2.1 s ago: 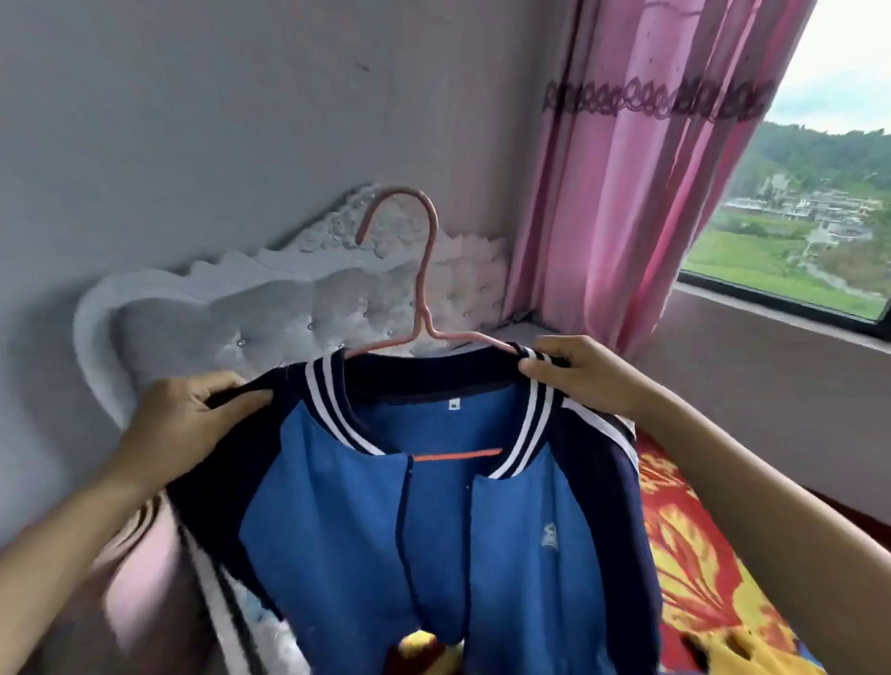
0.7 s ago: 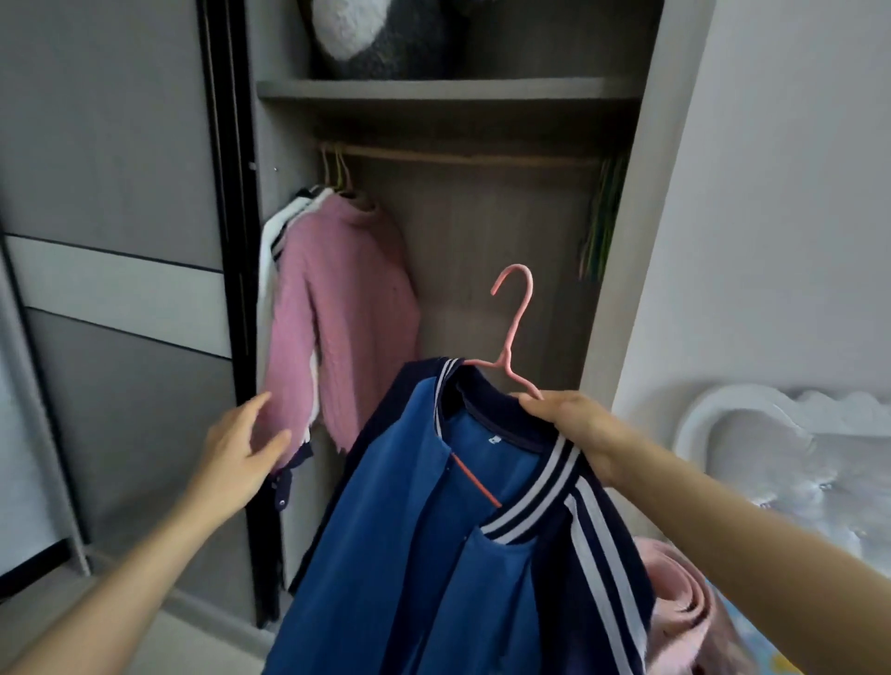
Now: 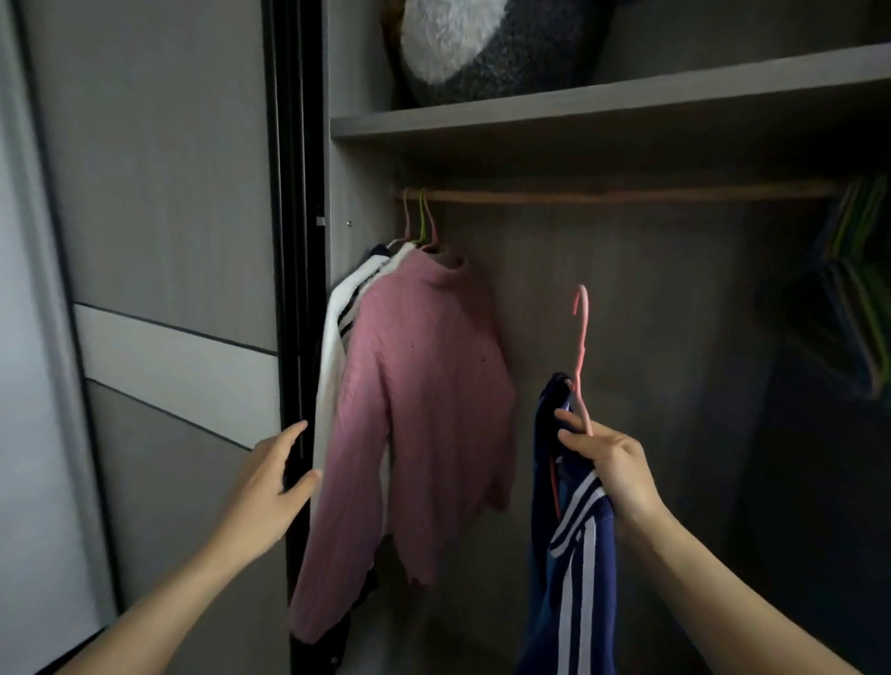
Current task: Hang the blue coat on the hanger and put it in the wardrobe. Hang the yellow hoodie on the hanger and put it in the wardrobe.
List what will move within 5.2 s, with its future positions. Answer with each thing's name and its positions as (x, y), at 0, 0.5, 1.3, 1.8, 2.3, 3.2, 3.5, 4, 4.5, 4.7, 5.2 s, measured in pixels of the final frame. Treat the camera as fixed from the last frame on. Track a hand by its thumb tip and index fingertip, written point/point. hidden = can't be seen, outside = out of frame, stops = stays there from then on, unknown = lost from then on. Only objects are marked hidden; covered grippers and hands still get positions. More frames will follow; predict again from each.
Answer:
blue coat with navy striped sleeves: (568, 550) (457, 416) (410, 334) (431, 351) stops
pink hanger: (578, 383) (515, 302) (445, 220) (452, 241) (454, 242) (454, 242) (454, 242) (454, 242) (454, 242) (454, 242) hidden
blue hanger: hidden hidden hidden hidden hidden (762, 262) (761, 257) (728, 238) (662, 248) (600, 344) (521, 499)
left hand: (318, 465)/(306, 414) (314, 310)/(303, 284) (312, 280)/(316, 250) (313, 284)/(315, 248) (317, 293)/(316, 263) (522, 391)/(524, 374) (506, 381)/(509, 360) (497, 394)/(498, 368) (516, 393)/(518, 371) (529, 411)/(513, 363) (466, 568)/(466, 528)
right hand: (557, 436)/(547, 411) (499, 336)/(501, 319) (441, 241)/(436, 239) (443, 265)/(439, 263) (465, 284)/(480, 271) (876, 375)/outside (812, 347)/(856, 350) (837, 323)/(841, 316) (753, 342)/(759, 332) (705, 407)/(695, 417) (620, 661)/(578, 621)

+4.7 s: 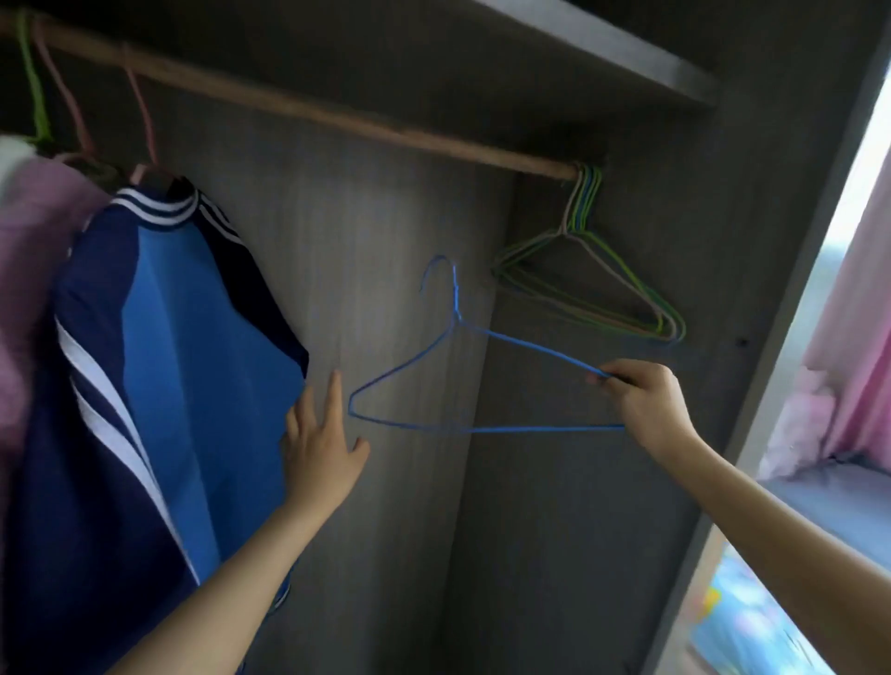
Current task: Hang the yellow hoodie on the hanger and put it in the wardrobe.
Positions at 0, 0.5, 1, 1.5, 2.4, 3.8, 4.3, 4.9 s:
blue hanger: (457, 323) (391, 548) outside outside hidden hidden outside hidden
left hand: (363, 426)/(326, 363) outside/(286, 626) outside outside outside outside outside outside
right hand: (589, 376)/(586, 388) (582, 664)/(560, 665) outside unknown

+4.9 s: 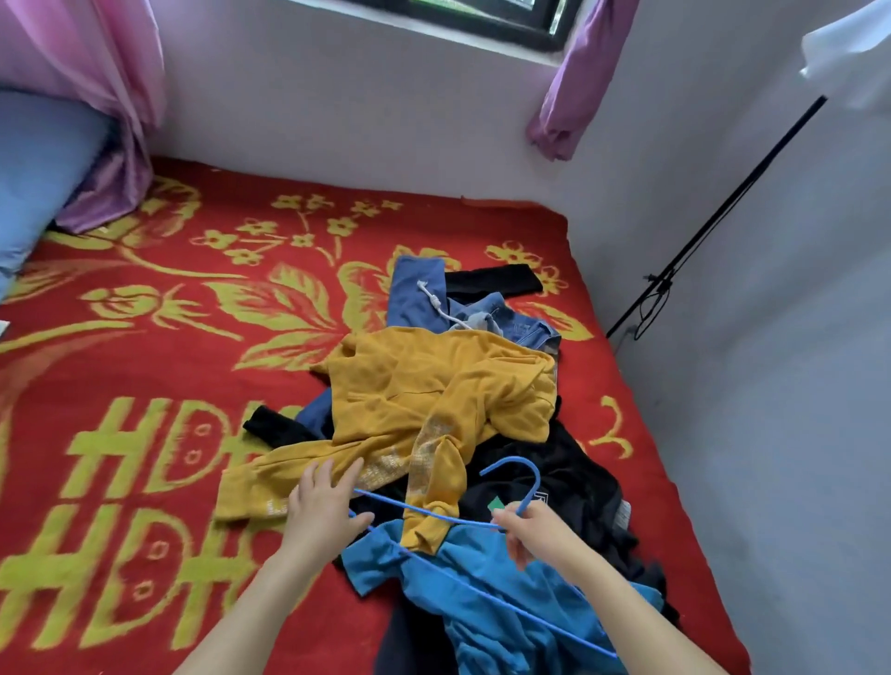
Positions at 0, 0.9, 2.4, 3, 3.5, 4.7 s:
blue hanger: (510, 523) (572, 373) (557, 422) (553, 405) (618, 374) (489, 434)
yellow hoodie: (425, 404) (425, 404) (437, 399) (441, 394) (456, 400) (296, 505)
left hand: (373, 501)/(361, 449) (350, 452)/(343, 449) (354, 485)/(360, 487) (361, 503)/(359, 496) (527, 404)/(493, 365) (168, 338)/(180, 357)
right hand: (493, 512)/(495, 535) (565, 362)/(565, 376) (539, 428)/(545, 424) (533, 405)/(540, 407) (545, 369)/(590, 404) (452, 450)/(490, 443)

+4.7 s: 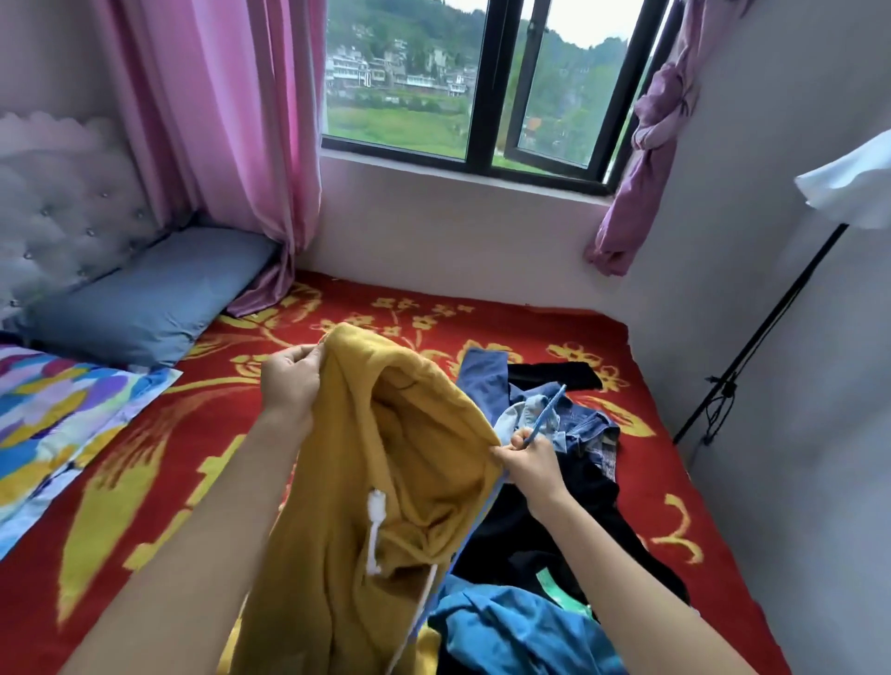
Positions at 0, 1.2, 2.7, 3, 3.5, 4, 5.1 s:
blue hanger: (523, 445) (543, 397) (430, 387) (503, 386) (539, 464) (564, 488) (578, 466)
yellow hoodie: (369, 501) (392, 557) (300, 489) (384, 540) (411, 596) (418, 581) (385, 624)
left hand: (326, 343)/(333, 351) (388, 600)/(391, 569) (326, 316)/(349, 286) (353, 502)/(345, 461) (396, 603)/(378, 572) (387, 546)/(384, 499) (393, 557)/(361, 563)
right hand: (494, 459)/(523, 448) (515, 397)/(551, 400) (418, 403)/(425, 376) (490, 414)/(494, 380) (539, 504)/(537, 466) (556, 518)/(563, 495) (552, 438)/(578, 480)

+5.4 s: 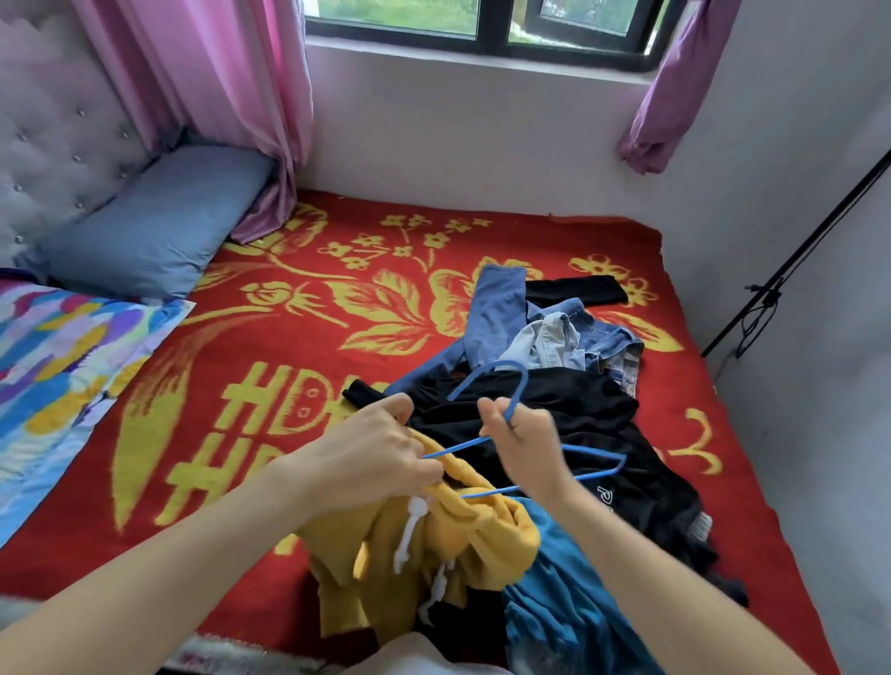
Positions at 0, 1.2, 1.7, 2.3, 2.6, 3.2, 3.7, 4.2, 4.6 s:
blue hanger: (504, 423) (573, 382) (507, 392) (383, 275) (352, 259) (302, 322) (403, 333) (477, 290) (442, 284)
yellow hoodie: (411, 536) (387, 485) (376, 502) (347, 452) (337, 454) (355, 462) (366, 475) (378, 441) (391, 435)
left hand: (429, 463)/(406, 471) (397, 374)/(376, 391) (412, 369)/(383, 415) (308, 311)/(294, 369) (288, 295)/(284, 349) (204, 332)/(197, 388) (288, 337)/(276, 385) (195, 308)/(203, 351) (391, 290)/(368, 323)
right hand: (478, 393)/(492, 440) (561, 346)/(540, 398) (495, 355)/(479, 404) (497, 434)/(473, 419) (418, 459)/(434, 481) (528, 409)/(547, 403) (404, 331)/(435, 367) (470, 320)/(518, 336) (449, 310)/(463, 327)

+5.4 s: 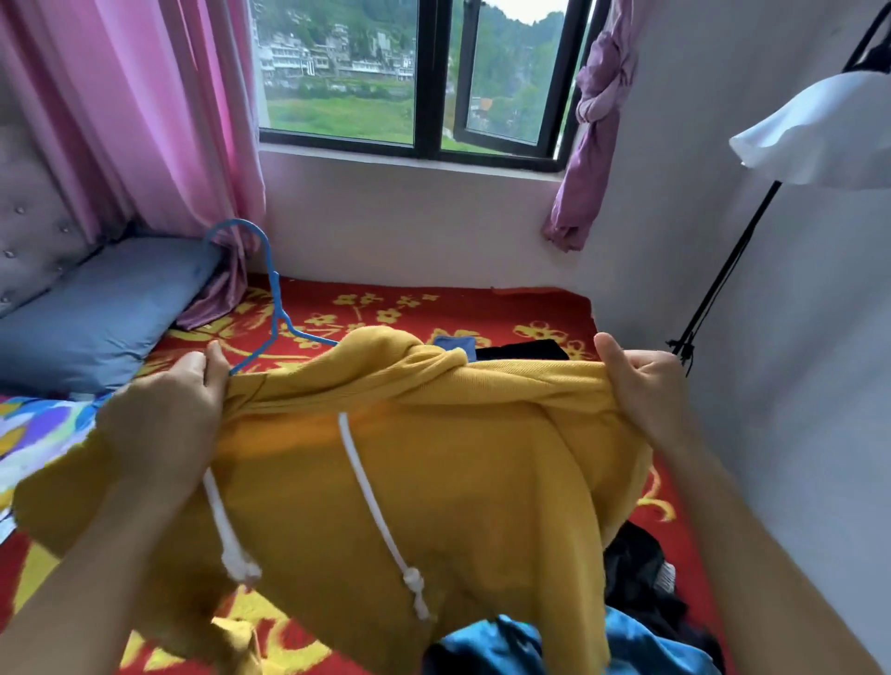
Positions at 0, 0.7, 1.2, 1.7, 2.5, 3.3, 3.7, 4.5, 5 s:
blue hanger: (278, 316) (244, 285) (305, 277) (228, 309) (216, 269) (221, 407) outside hidden hidden
yellow hoodie: (383, 494) (393, 463) (301, 479) (320, 468) (268, 453) (225, 606) outside hidden hidden
left hand: (213, 341)/(197, 387) (192, 309)/(174, 339) (197, 279)/(191, 343) (174, 331)/(161, 369) (127, 276)/(115, 341) (85, 415)/(61, 483) outside unknown
right hand: (599, 334)/(631, 388) (565, 325)/(559, 321) (478, 403)/(507, 394) (480, 346)/(467, 340) (460, 360)/(464, 369) (206, 439)/(221, 464) outside unknown

